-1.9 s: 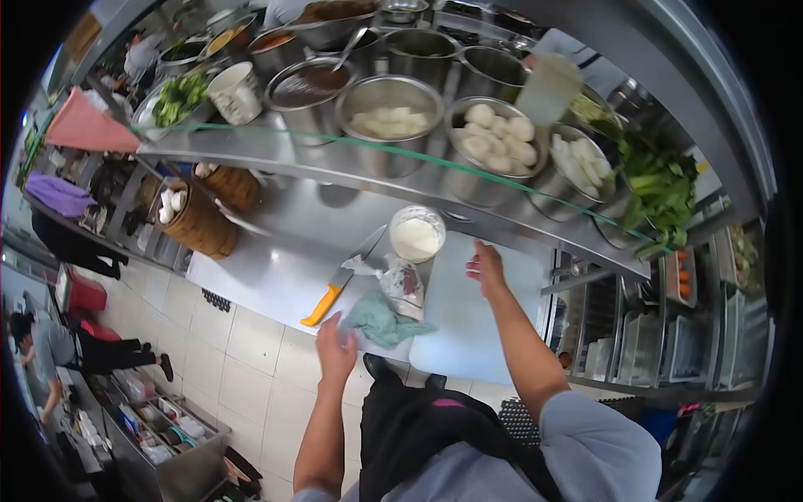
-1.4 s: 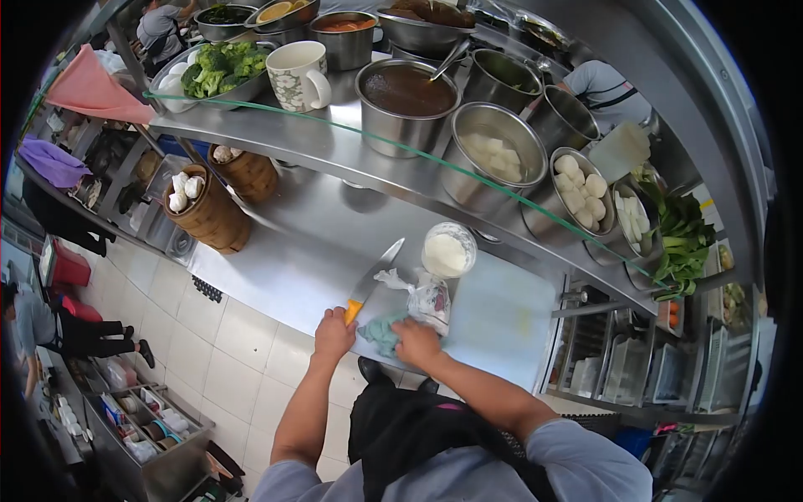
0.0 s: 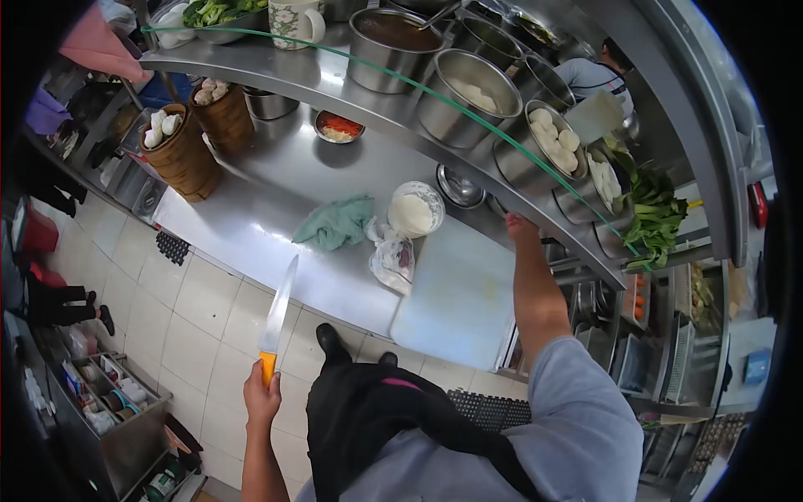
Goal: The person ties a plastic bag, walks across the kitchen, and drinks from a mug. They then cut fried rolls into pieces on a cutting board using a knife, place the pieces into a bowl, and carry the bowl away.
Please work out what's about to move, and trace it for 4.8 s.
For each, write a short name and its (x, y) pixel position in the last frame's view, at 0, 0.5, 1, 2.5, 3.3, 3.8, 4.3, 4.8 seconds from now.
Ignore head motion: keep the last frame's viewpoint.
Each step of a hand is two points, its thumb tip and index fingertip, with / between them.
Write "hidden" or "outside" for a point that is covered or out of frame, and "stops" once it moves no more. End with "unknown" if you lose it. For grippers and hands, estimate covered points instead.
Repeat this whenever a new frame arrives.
knife with orange handle: (277, 319) (324, 340) (432, 334) (412, 305) (382, 330) (414, 311) (433, 298) (432, 282)
green cloth: (335, 223) (335, 223) (335, 223) (335, 223) (335, 223) (335, 223) (335, 223) (347, 212)
round metal strainer: (504, 207) (508, 220) (505, 296) (520, 278) hidden hidden hidden (512, 200)
fried roll: hidden hidden (506, 288) hidden (475, 272) (461, 295) (472, 302) (477, 300)
fried roll: hidden hidden (499, 291) (491, 299) (491, 299) (475, 310) (478, 315) (472, 312)
fried roll: hidden hidden (465, 297) (469, 317) (469, 317) (456, 313) (463, 321) (469, 322)
left hand: (276, 372)/(264, 359) (320, 391)/(309, 377) (400, 375)/(395, 354) (403, 357)/(393, 336) (379, 387)/(364, 370) (409, 357)/(399, 344) (426, 342)/(419, 327) (365, 235)/(362, 222)
right hand: (530, 201)/(521, 205) (545, 217)/(542, 219) (532, 295)/(536, 301) (550, 300)/(556, 308) (475, 283)/(479, 273) (455, 319)/(465, 288) (464, 326)/(481, 297) (491, 360)/(496, 348)

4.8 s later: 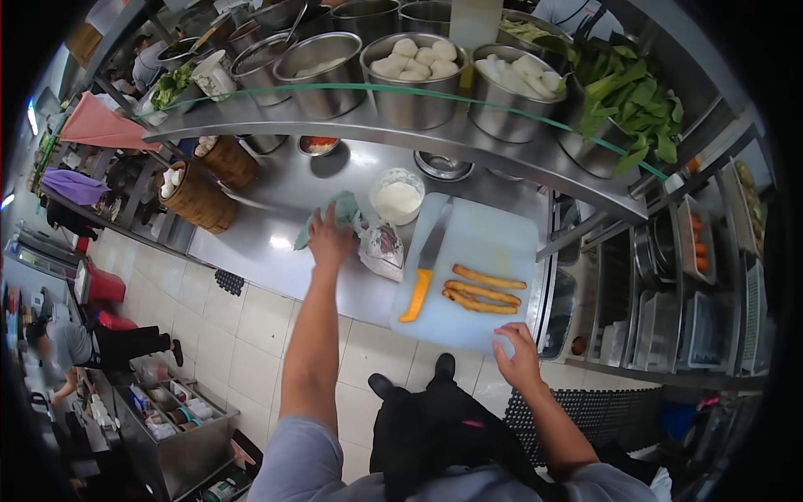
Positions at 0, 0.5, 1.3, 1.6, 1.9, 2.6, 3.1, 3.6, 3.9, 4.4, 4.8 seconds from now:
green cloth: (336, 213) (462, 341) (543, 324) (540, 321) (538, 323) (537, 320) (535, 332) (518, 308) (531, 323) (541, 315) (542, 322)
white square bowl: hidden hidden (373, 298) (372, 313) (370, 329) (365, 372) (372, 331) (525, 318) (535, 317) (467, 279) (409, 299)
left hand: (346, 229)/(340, 217) (446, 389)/(452, 364) (379, 312)/(379, 314) (381, 303)/(378, 305) (382, 296)/(376, 292) (348, 391)/(338, 376) (340, 345)/(339, 318) (487, 318)/(505, 285) (507, 315)/(526, 282) (431, 286)/(437, 247) (371, 309)/(370, 272)
right hand: (495, 342)/(500, 327) (482, 342)/(467, 336) (542, 329)/(547, 324) (537, 332)/(543, 325) (535, 333)/(541, 327) (530, 336)/(540, 317) (537, 328)/(543, 312) (512, 331)/(514, 314) (532, 342)/(529, 333) (539, 333)/(540, 317) (425, 324)/(450, 263)

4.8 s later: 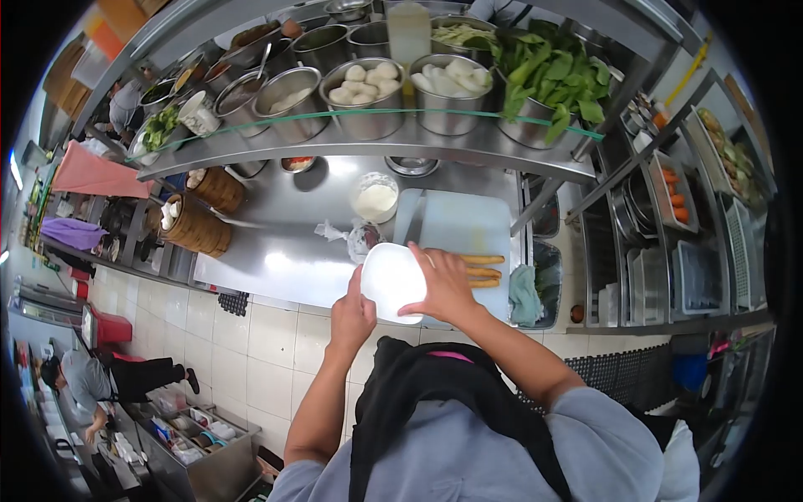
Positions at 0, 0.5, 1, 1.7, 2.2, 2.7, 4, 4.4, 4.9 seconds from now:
knife with orange handle: (415, 223) (415, 223) (415, 223) (415, 223) (412, 247) (412, 281) (410, 297) (444, 286) (447, 288)
tied plastic bag: (363, 241) (363, 241) (342, 232) (327, 214) stops
white square bowl: (394, 282) (360, 290) (311, 321) (361, 258) stops
fried roll: (479, 260) (479, 260) (479, 260) (460, 258) (444, 256) stops
fried roll: (481, 272) (481, 272) (481, 272) (457, 270) (442, 265) stops
fried roll: (481, 282) (481, 282) (481, 282) (455, 281) (440, 276) stops
left hand: (363, 296)/(357, 264) (323, 306)/(314, 275) (288, 333)/(280, 313) (353, 266)/(345, 254) (405, 294)/(396, 268) (408, 313)/(398, 300) (408, 322)/(401, 324) (437, 314)/(429, 312) (439, 320)/(431, 315)
right hand: (411, 302)/(422, 245) (361, 270)/(375, 261) (347, 251)/(356, 219) (464, 279)/(473, 253) (454, 283)/(455, 251) (451, 286)/(453, 250) (460, 270)/(455, 253) (458, 285)/(454, 251) (457, 288)/(452, 255)

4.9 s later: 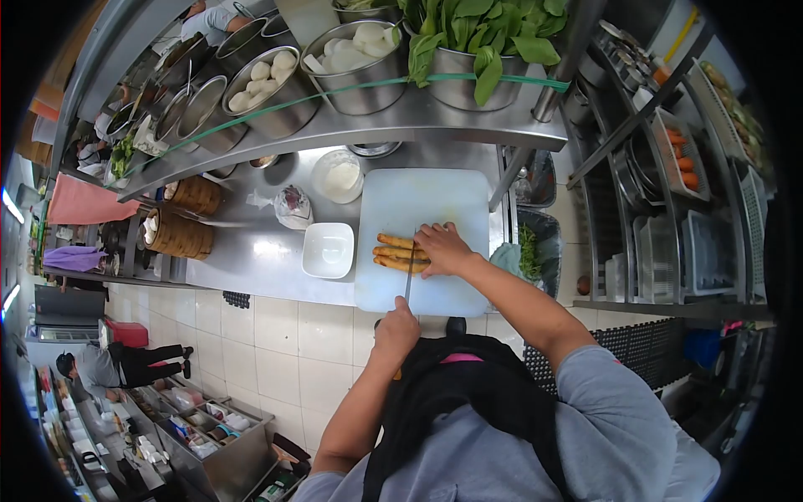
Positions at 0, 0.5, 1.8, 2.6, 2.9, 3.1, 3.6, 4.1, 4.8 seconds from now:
knife with orange handle: (409, 279) (412, 259) (371, 269) (370, 271) (370, 271) (366, 274) (369, 276) (390, 273) (392, 265)
fried roll: (409, 243) (406, 239) (388, 244) (401, 243) (407, 244) (407, 244) (407, 244) (390, 244) (388, 240)
fried roll: (406, 254) (404, 249) (388, 254) (408, 255) (408, 255) (408, 255) (408, 255) (390, 254) (388, 251)
fried roll: (406, 265) (404, 262) (392, 263) (413, 265) (413, 265) (413, 265) (413, 265) (390, 263) (389, 260)
left hand: (406, 312)/(399, 306) (411, 291)/(404, 284) (376, 299)/(367, 297) unknown
right hand: (427, 274)/(420, 239) (427, 271)/(420, 236) (398, 268)/(394, 234) (415, 237)/(414, 240) (419, 231)/(423, 232) (476, 231)/(481, 228) (494, 254)/(503, 235) (407, 263)/(399, 238) (405, 262)/(398, 235)

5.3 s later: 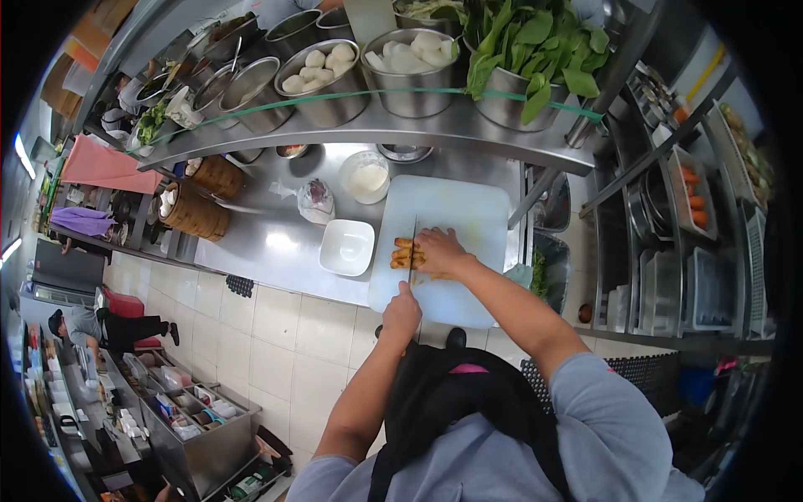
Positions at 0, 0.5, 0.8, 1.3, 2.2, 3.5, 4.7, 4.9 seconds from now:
knife with orange handle: (412, 267) (438, 275) (439, 279) (426, 282) (444, 292) (426, 207) (429, 199) (429, 199)
green cloth: (519, 276) (519, 276) (519, 276) (519, 276) (519, 276) (515, 285) (498, 280) (498, 280)
fried roll: (409, 243) (436, 251) (436, 250) (431, 250) (433, 251) (445, 249) hidden hidden
fried roll: (408, 255) (434, 260) (434, 260) (429, 260) (431, 260) (443, 259) hidden hidden
fried roll: (406, 264) (432, 269) (432, 270) (427, 270) (429, 269) (441, 269) hidden hidden
left hand: (408, 298)/(402, 290) (433, 309)/(425, 303) (435, 313)/(427, 307) (427, 315)/(418, 311) (440, 326)/(432, 316) (413, 228)/(414, 210) (391, 260)/(395, 239) (350, 254)/(350, 237)
right hand: (422, 266)/(420, 243) (479, 258)/(479, 243) (469, 264)/(467, 250) (455, 274)/(455, 247) (457, 281)/(459, 254) (513, 300)/(518, 289) (409, 262)/(406, 234) (370, 253)/(363, 229)

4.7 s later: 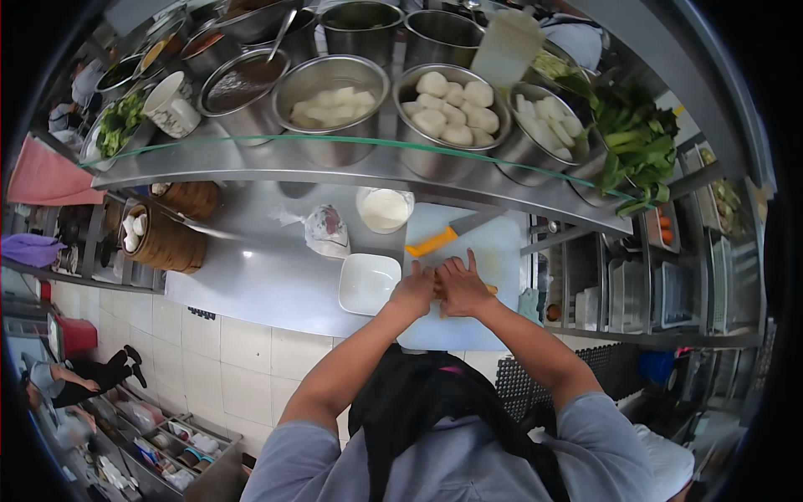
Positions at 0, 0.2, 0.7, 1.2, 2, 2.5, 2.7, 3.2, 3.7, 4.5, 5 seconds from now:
white square bowl: (369, 284) (369, 284) (369, 284) (369, 284) (369, 284) (369, 284) (369, 284) (369, 284) (370, 285) (337, 365) (313, 399)
left hand: (421, 296)/(424, 275) (380, 294)/(378, 275) (372, 298)/(358, 280) (462, 287)/(470, 275) (407, 292)/(408, 274) (384, 301)/(382, 281) (448, 304)/(452, 287) (371, 295)/(367, 283) (342, 298)/(336, 285) (328, 390)/(328, 379) (313, 420)/(310, 411)
right hand: (444, 299)/(439, 271) (404, 292)/(395, 267) (407, 283)/(402, 254) (485, 295)/(490, 274) (425, 287)/(422, 264) (426, 286)/(428, 266) (486, 302)/(489, 287) (412, 285)/(407, 272) (445, 293)/(446, 281) (444, 360)/(447, 351) unknown

